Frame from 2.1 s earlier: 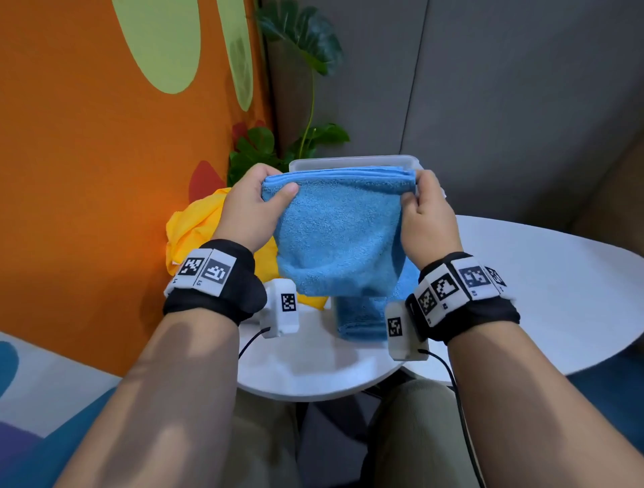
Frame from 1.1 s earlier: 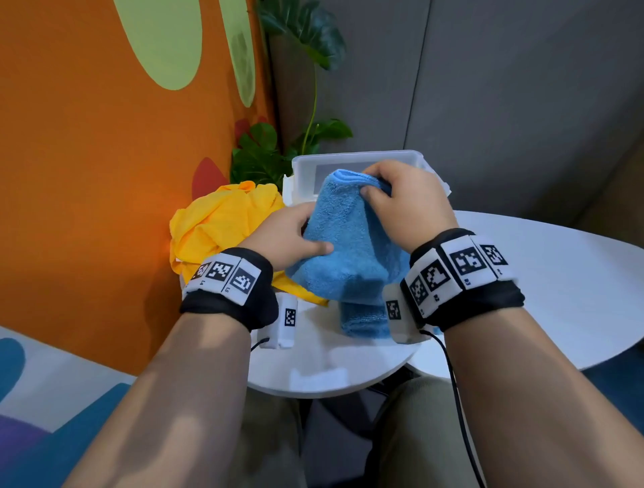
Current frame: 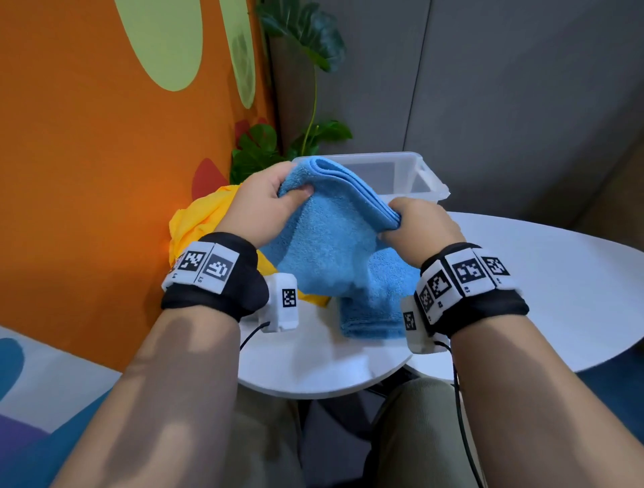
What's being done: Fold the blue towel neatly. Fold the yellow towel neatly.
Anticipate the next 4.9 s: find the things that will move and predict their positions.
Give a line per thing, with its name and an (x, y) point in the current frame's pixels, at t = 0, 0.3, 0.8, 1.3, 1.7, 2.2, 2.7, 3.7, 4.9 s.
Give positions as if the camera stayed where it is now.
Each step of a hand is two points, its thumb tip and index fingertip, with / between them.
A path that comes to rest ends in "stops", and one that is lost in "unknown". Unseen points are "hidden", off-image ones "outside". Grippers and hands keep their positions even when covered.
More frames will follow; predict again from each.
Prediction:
blue towel: (330, 229) (333, 222) (356, 236) (362, 279) (358, 280) (356, 277) (361, 269) (396, 274) (393, 268)
left hand: (308, 185)/(317, 180) (296, 183)/(304, 171) (311, 192)/(320, 189) (323, 270)/(299, 262) (315, 282)/(311, 281) (302, 278)/(303, 274) (319, 261)/(319, 250) (362, 284)/(351, 255) (315, 270)/(308, 244)
right hand: (383, 232)/(390, 228) (392, 198)/(396, 197) (406, 198)/(410, 217) (397, 267)/(411, 278) (392, 269)/(406, 277) (390, 278)/(411, 285) (413, 261)/(401, 233) (443, 266)/(443, 250) (339, 262)/(368, 243)

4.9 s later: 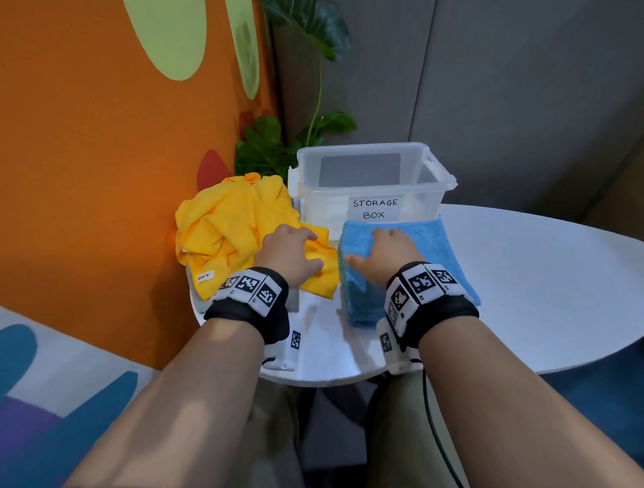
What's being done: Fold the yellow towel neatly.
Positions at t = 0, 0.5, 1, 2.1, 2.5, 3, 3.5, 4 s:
yellow towel: (241, 223) (242, 225) (237, 220) (254, 238) (292, 237) (295, 222) (275, 188) (276, 123)
left hand: (321, 260)/(314, 235) (249, 267)/(234, 244) (246, 259)/(237, 270) (288, 232)/(278, 233) (293, 204)/(287, 174) (258, 137)/(266, 137) (133, 79)/(144, 79) outside
right hand: (346, 252)/(375, 234) (284, 243)/(296, 226) (259, 263)/(272, 247) (282, 184)/(288, 210) (332, 182)/(309, 182) (328, 187)/(334, 193) (403, 161)/(384, 158) (472, 22)/outside

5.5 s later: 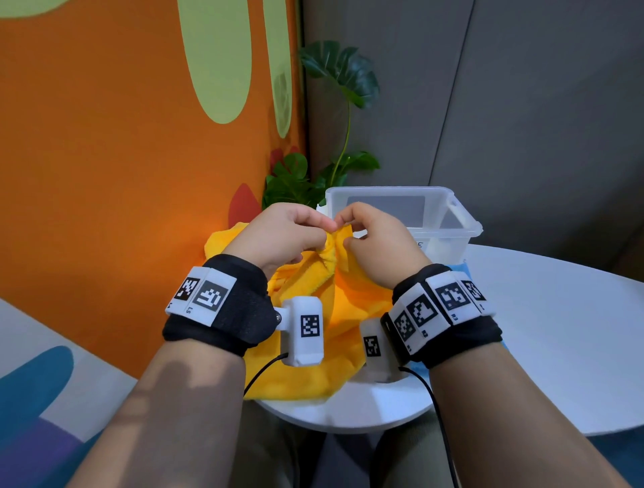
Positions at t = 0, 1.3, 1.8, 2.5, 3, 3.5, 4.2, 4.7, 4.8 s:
yellow towel: (327, 307) (328, 299) (326, 272) (327, 291) (325, 291) (324, 290) (297, 251) (288, 244) (287, 239)
left hand: (320, 245)/(340, 229) (307, 258)/(295, 263) (268, 205)/(278, 201) (338, 208)/(332, 211) (322, 196)/(333, 209) (320, 190)/(335, 195) (219, 141)/(235, 135) (171, 138)/(181, 132) (174, 134)/(186, 128)
right hand: (348, 235)/(331, 223) (353, 204)/(351, 198) (403, 187)/(402, 182) (348, 196)/(356, 193) (336, 210)/(344, 206) (328, 233)/(338, 231) (325, 256)/(346, 260) (346, 240)/(345, 242) (352, 247)/(327, 229)

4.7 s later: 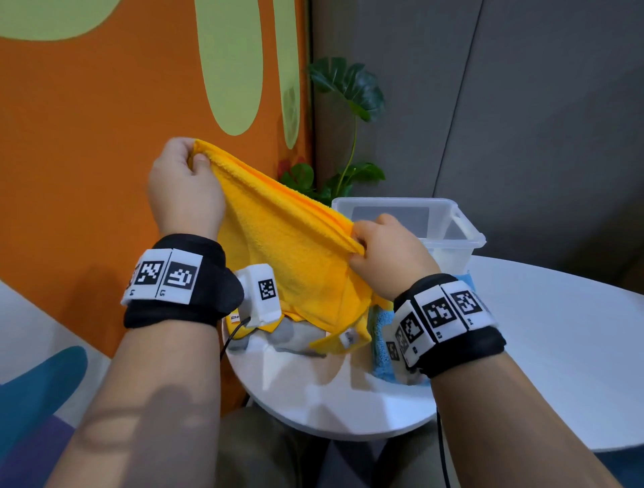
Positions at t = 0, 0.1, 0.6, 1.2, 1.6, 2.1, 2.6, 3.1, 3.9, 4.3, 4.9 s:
yellow towel: (297, 252) (296, 247) (295, 239) (297, 246) (292, 276) (308, 274) (294, 256) (287, 262) (281, 291) (298, 287) (309, 288)
left hand: (190, 151)/(199, 145) (193, 147)/(204, 141) (201, 132)/(214, 127) (212, 116)/(227, 110) (250, 141)/(265, 135) (320, 163)/(336, 155) (260, 135)/(279, 132) (203, 142)/(221, 138) (217, 163)/(231, 162) (298, 196)/(296, 192) (311, 191)/(324, 189)
right hand: (353, 249)/(352, 251) (358, 256)/(334, 238) (348, 253)/(369, 265) (389, 256)/(383, 247) (346, 269)/(349, 241) (285, 265)/(313, 269) (325, 223)/(331, 239) (363, 276)/(350, 265) (340, 300)/(331, 282) (307, 226)/(314, 220) (324, 223)/(335, 222)

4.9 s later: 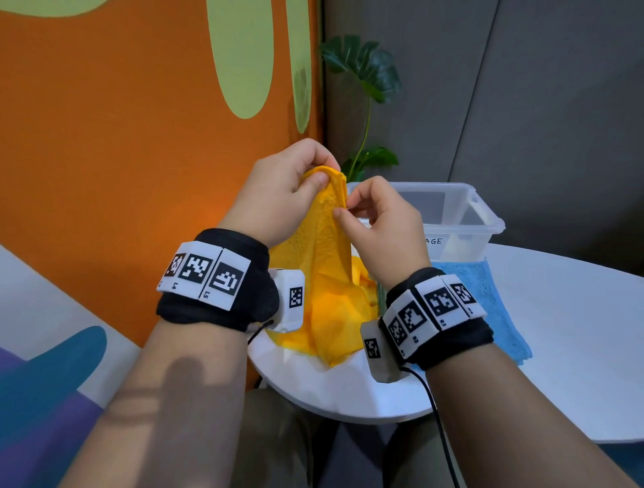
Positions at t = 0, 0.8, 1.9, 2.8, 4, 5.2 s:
yellow towel: (322, 272) (298, 244) (301, 229) (306, 236) (337, 274) (343, 279)
left hand: (325, 172)/(339, 170) (234, 109)/(248, 94) (154, 150)/(149, 136) (149, 172)/(146, 161) (278, 206)/(276, 208) (332, 213)/(339, 231)
right hand: (338, 205)/(349, 205) (340, 259)/(357, 280) (425, 212)/(422, 222) (452, 194)/(448, 192) (388, 207)/(389, 212) (338, 218)/(339, 214)

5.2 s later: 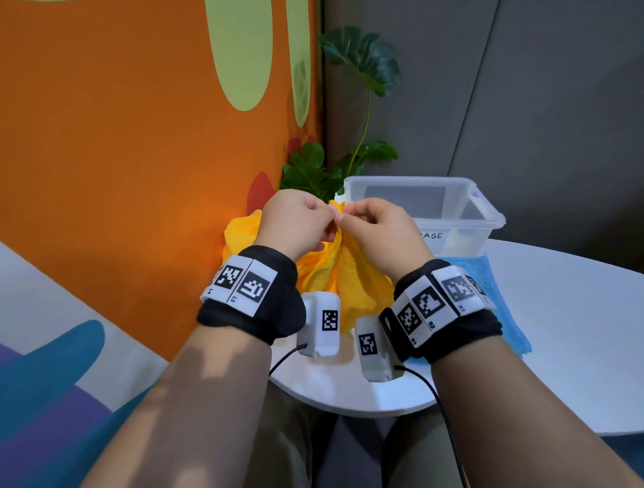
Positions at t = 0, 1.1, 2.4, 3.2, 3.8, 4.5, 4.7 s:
yellow towel: (344, 274) (352, 254) (359, 247) (360, 239) (360, 239) (358, 245) (352, 250)
left hand: (333, 207)/(340, 225) (309, 214)/(294, 219) (341, 255)/(342, 234) (295, 237)/(303, 233) (289, 228)/(296, 220) (302, 217)/(307, 208) (353, 222)/(347, 200)
right hand: (339, 212)/(340, 208) (413, 204)/(409, 194) (381, 187)/(376, 194) (411, 185)/(404, 191) (412, 188)/(408, 200) (396, 192)/(394, 213) (375, 199)/(367, 211)

